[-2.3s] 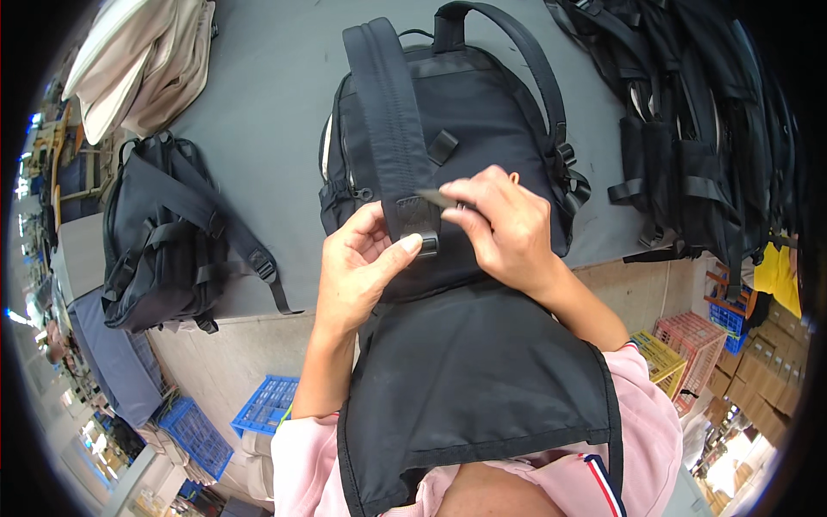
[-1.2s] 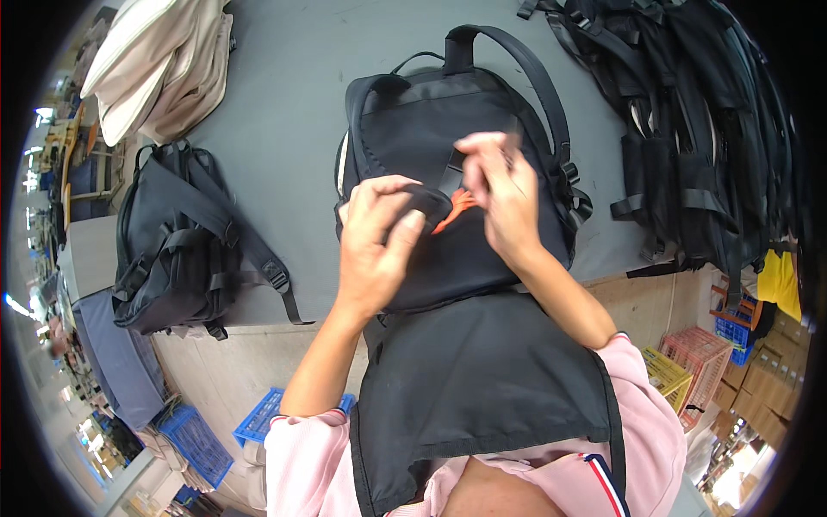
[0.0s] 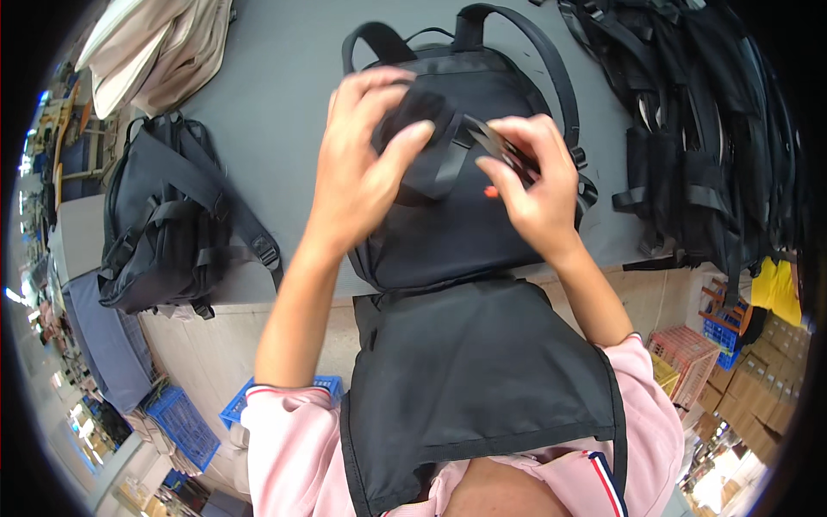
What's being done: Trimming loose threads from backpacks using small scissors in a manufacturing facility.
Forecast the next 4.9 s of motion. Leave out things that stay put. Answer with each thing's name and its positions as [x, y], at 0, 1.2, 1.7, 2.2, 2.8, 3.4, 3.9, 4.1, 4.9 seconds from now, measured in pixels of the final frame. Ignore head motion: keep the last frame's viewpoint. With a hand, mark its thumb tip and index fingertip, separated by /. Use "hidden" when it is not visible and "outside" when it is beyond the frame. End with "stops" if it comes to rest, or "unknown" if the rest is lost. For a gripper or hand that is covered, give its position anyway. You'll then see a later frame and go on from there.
thread snips with orange cord: [504, 150] [506, 127] [490, 176] [483, 187] [495, 189] [499, 185] [494, 193] [503, 193] [415, 261]
left hand: [427, 130]/[412, 98] [465, 176]/[469, 167] [438, 179]/[444, 175] [441, 188]/[449, 187] [442, 181]/[443, 170] [452, 190]/[452, 180] [460, 191]/[462, 180] [464, 192]/[468, 183] [399, 236]/[384, 246]
right hand: [486, 158]/[496, 128] [478, 140]/[481, 138] [491, 190]/[499, 168] [486, 197]/[494, 178] [472, 190]/[474, 147] [495, 193]/[499, 167] [504, 201]/[506, 183] [505, 197]/[508, 181] [417, 261]/[394, 245]

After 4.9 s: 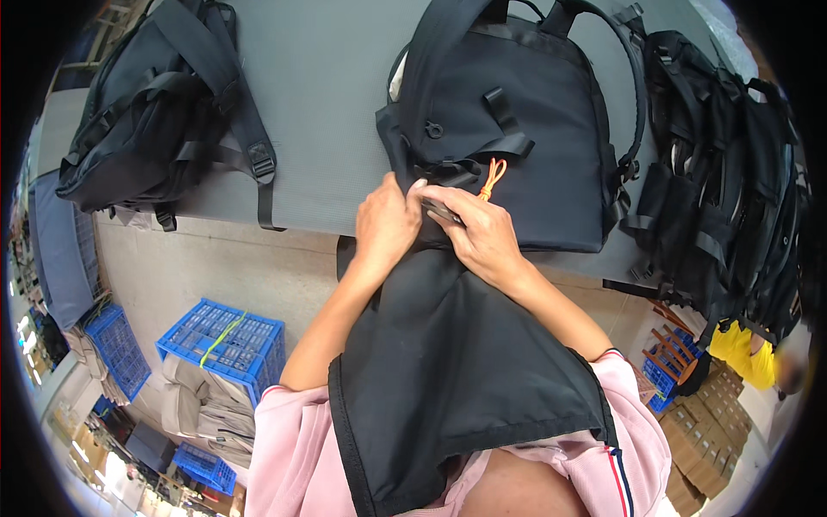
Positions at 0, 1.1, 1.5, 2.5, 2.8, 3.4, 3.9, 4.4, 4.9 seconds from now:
black backpack: [498, 136] [553, 104] [553, 102] [557, 104] [556, 104] [555, 108] [573, 107] stops
thread snips with orange cord: [443, 212] [582, 216] [578, 219] [578, 218] [581, 230] [574, 224] [592, 231] [584, 218] [584, 230]
left hand: [421, 183]/[397, 190] [511, 131]/[514, 117] [516, 133]/[517, 117] [518, 135]/[519, 125] [515, 133]/[517, 124] [525, 142]/[522, 132] [535, 136]/[534, 129] [541, 136]/[539, 129] [536, 136]/[537, 136]
right hand: [443, 213]/[427, 188] [582, 231]/[597, 208] [578, 230]/[590, 211] [583, 232]/[595, 218] [582, 242]/[594, 220] [571, 232]/[577, 219] [586, 242]/[608, 226] [590, 234]/[607, 213] [576, 234]/[597, 218]

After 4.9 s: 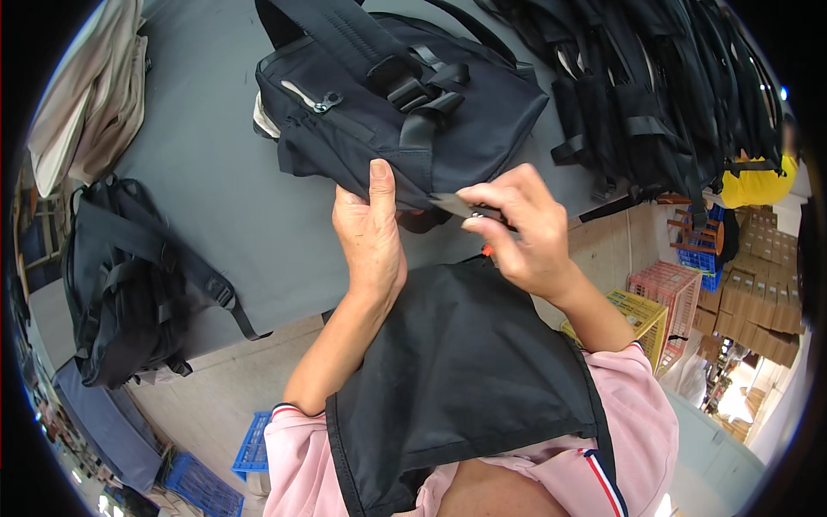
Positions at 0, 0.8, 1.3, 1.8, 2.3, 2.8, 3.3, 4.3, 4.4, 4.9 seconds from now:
black backpack: [394, 106] [415, 120] [417, 126] [387, 145] [394, 138] [398, 124] [380, 139] [384, 119] [354, 129] [339, 140]
thread snips with orange cord: [472, 211] [473, 233] [459, 237] [531, 157] [496, 149] [497, 152] [505, 156] [490, 192] [476, 183] [473, 178]
left hand: [375, 161]/[384, 155] [404, 217]/[386, 225] [383, 181]/[390, 184] [309, 273]/[306, 274] [477, 102]/[476, 84] [470, 105]/[438, 104] [466, 128]/[438, 129] [425, 118]/[424, 113] [374, 126]/[390, 124] [360, 144]/[372, 148]
right hand: [469, 218]/[473, 193] [454, 227]/[456, 196] [459, 229]/[449, 203] [507, 153]/[506, 160] [479, 146]/[494, 140] [466, 162]/[479, 150] [509, 171]/[512, 147] [466, 184]/[470, 160] [451, 175]/[450, 152] [450, 171]/[453, 160]

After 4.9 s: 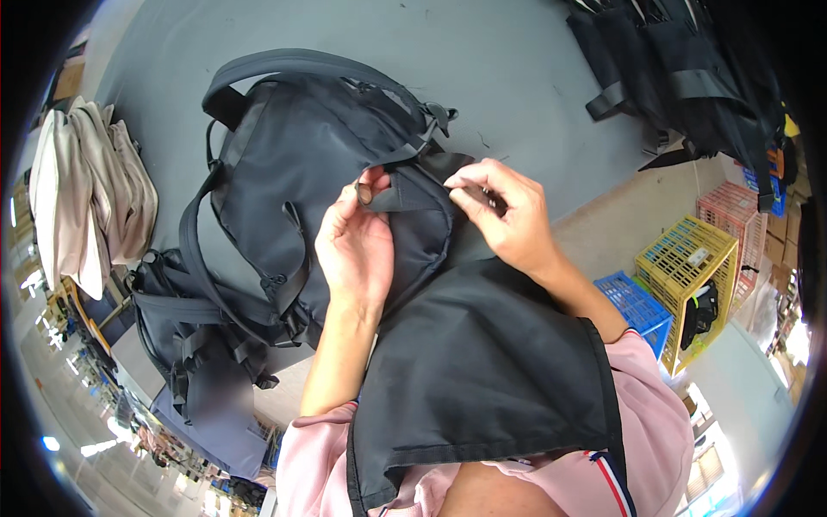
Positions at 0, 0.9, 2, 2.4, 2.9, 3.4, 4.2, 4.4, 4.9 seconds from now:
black backpack: [323, 200] [333, 219] [321, 254] [328, 253] [325, 250] [326, 250] [322, 254] stops
thread snips with orange cord: [483, 195] [469, 154] [500, 247] [471, 255] [474, 258] [498, 239] [491, 259] [472, 262] [478, 262]
left hand: [346, 195]/[361, 194] [377, 225]/[373, 213] [426, 281]/[394, 265] [430, 285]/[401, 270] [434, 278]/[403, 270] [441, 283]/[411, 279] [436, 289]/[410, 279] [439, 289]/[411, 281] [425, 282]/[389, 282]
right hand: [455, 192]/[455, 180] [439, 172]/[419, 162] [487, 254]/[488, 223] [480, 262]/[476, 241] [485, 264]/[480, 246] [485, 254]/[484, 217] [493, 263]/[487, 245] [490, 263]/[475, 250] [481, 262]/[474, 248]

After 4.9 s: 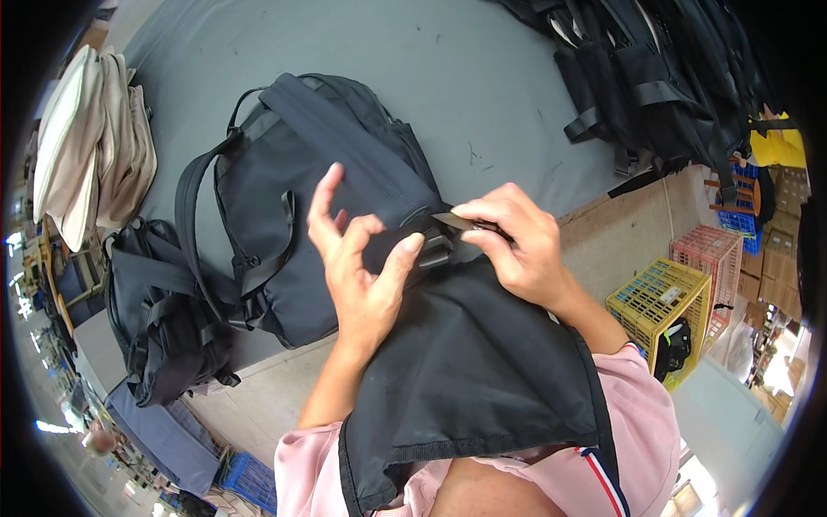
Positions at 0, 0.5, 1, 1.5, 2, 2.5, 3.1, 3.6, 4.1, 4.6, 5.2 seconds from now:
black backpack: [323, 204] [327, 208] [334, 203] [318, 203] [316, 203] [320, 203] [324, 201] [330, 197] [329, 202] [335, 203] [341, 195]
thread snips with orange cord: [468, 225] [478, 194] [465, 187] [396, 117] [420, 113] [477, 166] [465, 176] [483, 201] [443, 177] [460, 216] [472, 262]
left hand: [418, 240]/[383, 239] [351, 172]/[350, 175] [336, 123]/[351, 128] [378, 182]/[416, 177] [433, 209]/[406, 192] [409, 194]/[418, 178] [415, 194]/[422, 180] [366, 229]/[348, 230] [388, 234]/[382, 205] [383, 231]/[391, 208] [464, 200]/[469, 198]
right hand: [470, 229]/[466, 208] [445, 208]/[447, 187] [448, 197]/[446, 197] [376, 116]/[364, 144] [388, 141]/[377, 117] [458, 171]/[465, 144] [469, 184]/[462, 162] [466, 214]/[463, 197] [429, 186]/[420, 180] [451, 213]/[444, 213] [441, 271]/[444, 250]

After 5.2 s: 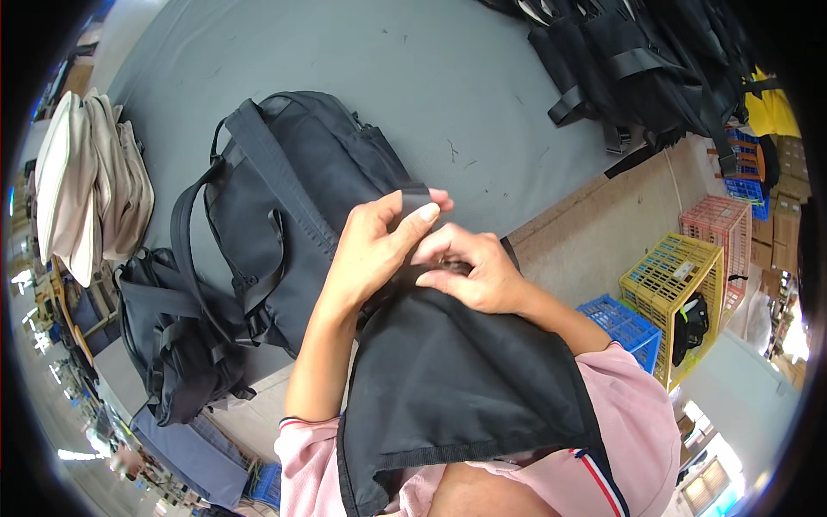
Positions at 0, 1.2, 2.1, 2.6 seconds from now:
thread snips with orange cord: [450, 266] [440, 195] [452, 191] [454, 187]
left hand: [431, 205]/[440, 200] [419, 212]/[418, 225] [423, 214]/[422, 233] [420, 214]/[424, 211]
right hand: [420, 278]/[419, 258] [450, 202]/[448, 183] [463, 202]/[459, 184] [449, 200]/[450, 177]

